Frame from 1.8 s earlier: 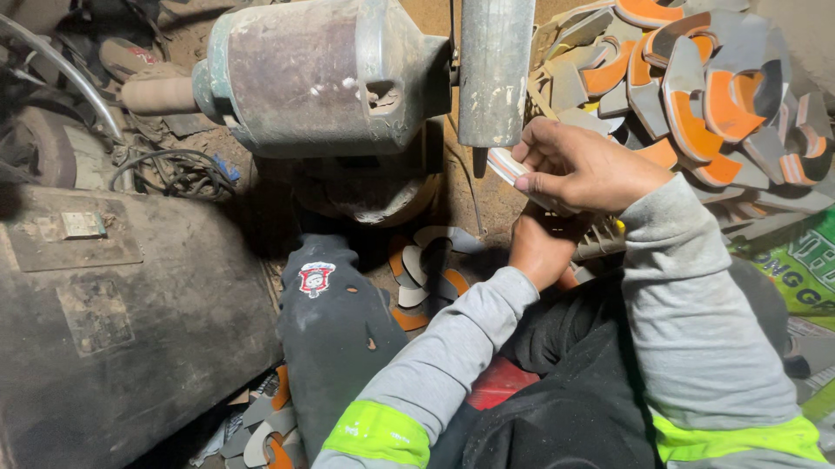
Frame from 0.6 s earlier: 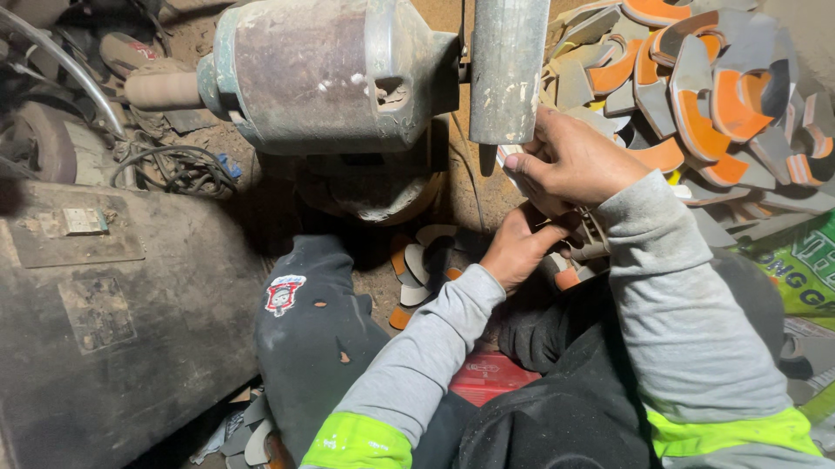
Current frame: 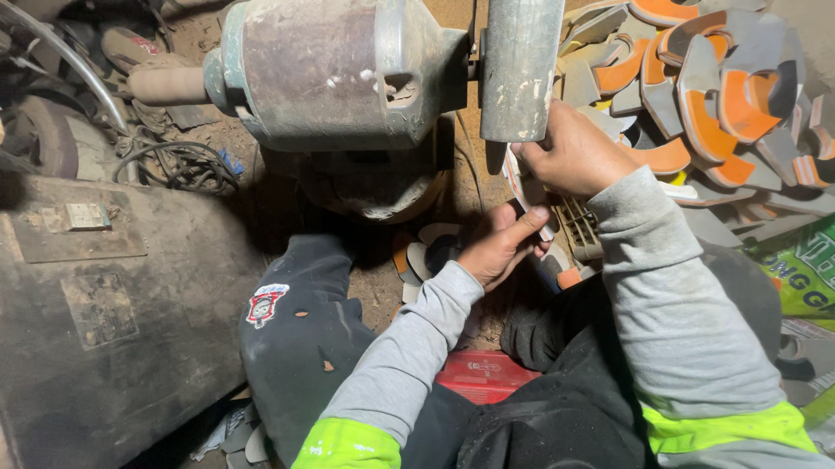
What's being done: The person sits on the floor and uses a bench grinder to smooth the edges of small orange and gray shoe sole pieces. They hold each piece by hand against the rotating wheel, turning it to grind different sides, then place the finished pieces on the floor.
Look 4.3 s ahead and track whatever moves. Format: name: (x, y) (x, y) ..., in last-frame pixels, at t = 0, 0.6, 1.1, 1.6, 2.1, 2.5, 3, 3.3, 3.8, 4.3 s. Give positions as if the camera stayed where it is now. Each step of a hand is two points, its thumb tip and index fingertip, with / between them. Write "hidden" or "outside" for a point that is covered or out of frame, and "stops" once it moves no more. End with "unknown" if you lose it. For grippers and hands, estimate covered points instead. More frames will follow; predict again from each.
curved gray and white sole piece: (526, 186) (515, 182) (510, 176) (509, 180) (520, 188) (544, 200) (543, 197) (543, 197) (522, 182) (513, 168)
left hand: (543, 212)/(548, 216) (524, 194)/(523, 209) (515, 184)/(518, 202) (518, 201)/(519, 213) (545, 222)/(548, 217) (567, 244)/(540, 228) (586, 240)/(570, 219) (585, 241)/(584, 216) (536, 203)/(539, 219) (520, 181)/(522, 200)
right hand: (518, 144)/(524, 126) (508, 131)/(504, 106) (506, 131)/(513, 97) (510, 138)/(509, 108) (515, 157)/(521, 135) (563, 196)/(535, 169) (528, 181)/(522, 158) (517, 171)/(527, 153) (515, 147)/(514, 117) (508, 131)/(512, 101)

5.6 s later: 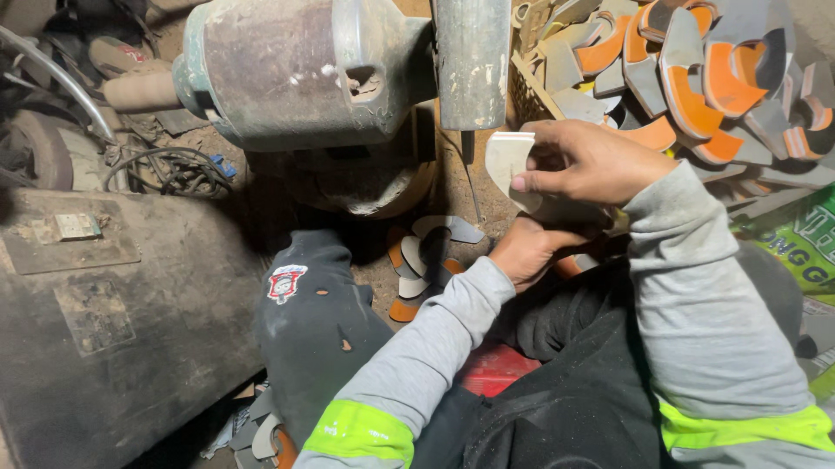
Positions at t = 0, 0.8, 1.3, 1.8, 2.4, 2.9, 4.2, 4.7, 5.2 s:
curved gray and white sole piece: (535, 198) (520, 159) (518, 162) (508, 173) (498, 164) (496, 162) (506, 171) (498, 153) (497, 153)
left hand: (583, 236)/(593, 215) (591, 202)/(597, 184) (570, 214)/(580, 191) (532, 213)/(536, 187) (506, 196)/(511, 173) (507, 188)/(508, 169) (535, 206)/(542, 206) (520, 173)/(523, 183) (517, 173)/(522, 181)
right hand: (515, 184)/(519, 160) (513, 161)/(524, 141) (504, 149)/(523, 129) (494, 134)/(510, 113) (496, 109)/(501, 82) (490, 102)/(501, 79) (495, 132)/(514, 135) (492, 105)/(512, 96) (494, 103)/(514, 97)

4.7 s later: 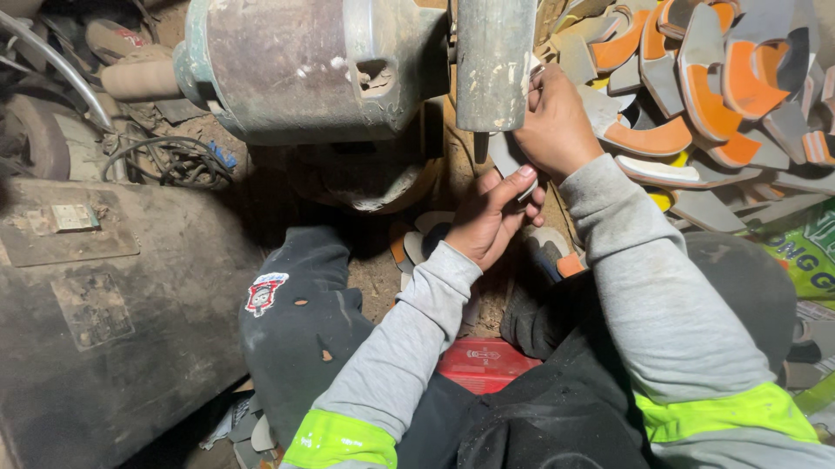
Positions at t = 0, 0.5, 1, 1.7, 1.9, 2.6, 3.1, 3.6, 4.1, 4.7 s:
curved gray and white sole piece: (506, 150) (505, 149) (543, 216) (531, 175) (534, 169) (538, 157) (527, 170) (511, 153) (515, 156) (530, 165)
left hand: (528, 171)/(532, 181) (525, 171)/(530, 179) (611, 247)/(612, 245) (577, 216)/(580, 211) (617, 196)/(628, 189) (638, 189)/(652, 172) (573, 209)/(583, 217) (523, 181)/(527, 190) (528, 191)/(533, 196) (541, 227)/(539, 218)
right hand: (501, 100)/(521, 91) (503, 98)/(524, 92) (529, 192)/(524, 173) (517, 160)/(513, 144) (520, 157)/(517, 136) (527, 145)/(561, 122) (511, 128)/(530, 128) (503, 93)/(504, 95) (501, 90)/(520, 74) (538, 144)/(534, 128)

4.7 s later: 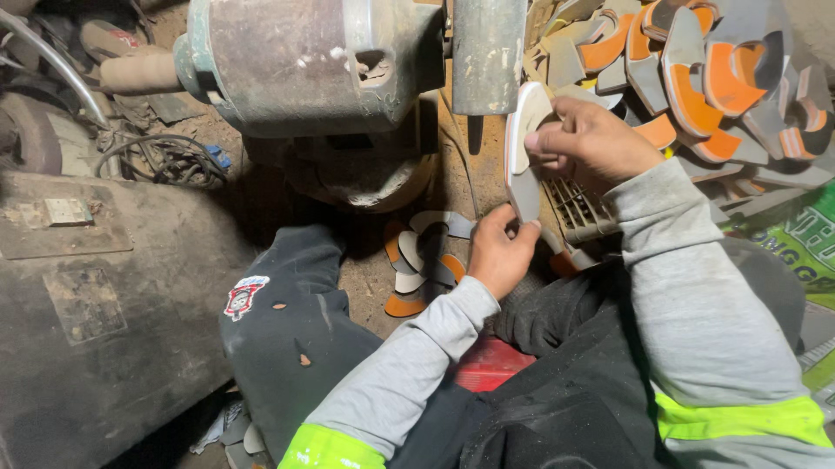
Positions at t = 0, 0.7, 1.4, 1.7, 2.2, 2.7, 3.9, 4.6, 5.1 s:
curved gray and white sole piece: (522, 163) (503, 158) (501, 142) (497, 147) (528, 164) (527, 187) (541, 154) (534, 193) (526, 165)
left hand: (534, 224)/(532, 216) (525, 189)/(543, 200) (511, 155)/(529, 168) (515, 171)/(535, 184) (569, 193)/(584, 201) (602, 220)/(610, 214) (518, 213)/(510, 179) (521, 225)/(503, 183) (518, 206)/(499, 187)
right hand: (530, 141)/(526, 126) (495, 109)/(513, 89) (485, 78)/(514, 59) (495, 90)/(516, 72) (503, 124)/(503, 80) (528, 176)/(512, 131) (569, 155)/(546, 126) (569, 173)/(546, 148) (548, 132)/(534, 102)

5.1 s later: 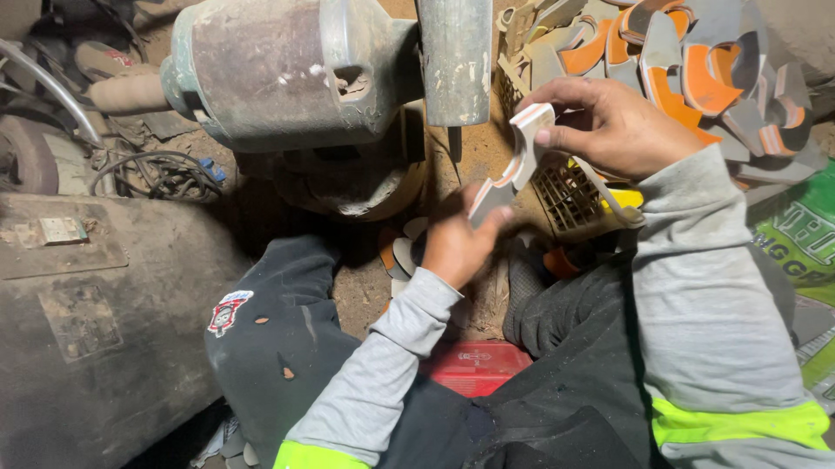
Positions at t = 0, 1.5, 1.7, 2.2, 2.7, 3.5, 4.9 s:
curved gray and white sole piece: (513, 169) (472, 154) (466, 163) (453, 182) (479, 161) (467, 163) (465, 173)
left hand: (507, 210)/(488, 192) (455, 193)/(452, 178) (445, 200)/(445, 188) (418, 210)/(416, 216) (465, 204)/(456, 187) (458, 198)/(458, 181) (430, 209)/(433, 201)
right hand: (532, 137)/(517, 108) (490, 138)/(505, 87) (482, 146)/(499, 100) (473, 168)/(489, 136) (500, 145)/(517, 98) (490, 130)/(502, 79) (488, 156)/(504, 123)

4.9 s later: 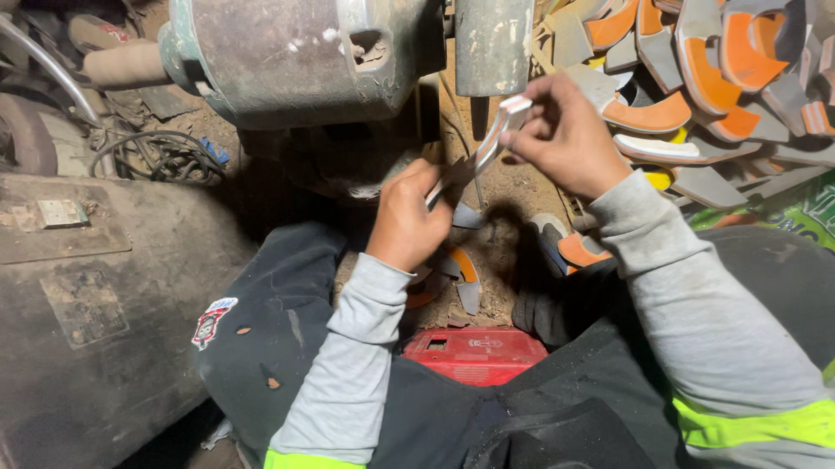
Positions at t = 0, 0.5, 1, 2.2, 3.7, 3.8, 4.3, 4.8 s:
curved gray and white sole piece: (480, 154) (481, 144) (472, 155) (487, 151) (454, 182) (451, 180) (476, 167) (477, 152)
left hand: (443, 192)/(447, 183) (470, 181)/(472, 160) (432, 183)/(441, 176) (466, 200)/(468, 178) (425, 193)/(424, 183) (423, 196)/(423, 184) (439, 192)/(438, 175) (434, 155)/(437, 150)
right hand: (505, 136)/(523, 101) (509, 104)/(529, 49) (497, 124)/(520, 86) (513, 126)/(529, 78) (482, 162)/(499, 138) (486, 169)/(495, 146) (528, 144)/(522, 126) (519, 109)/(520, 109)

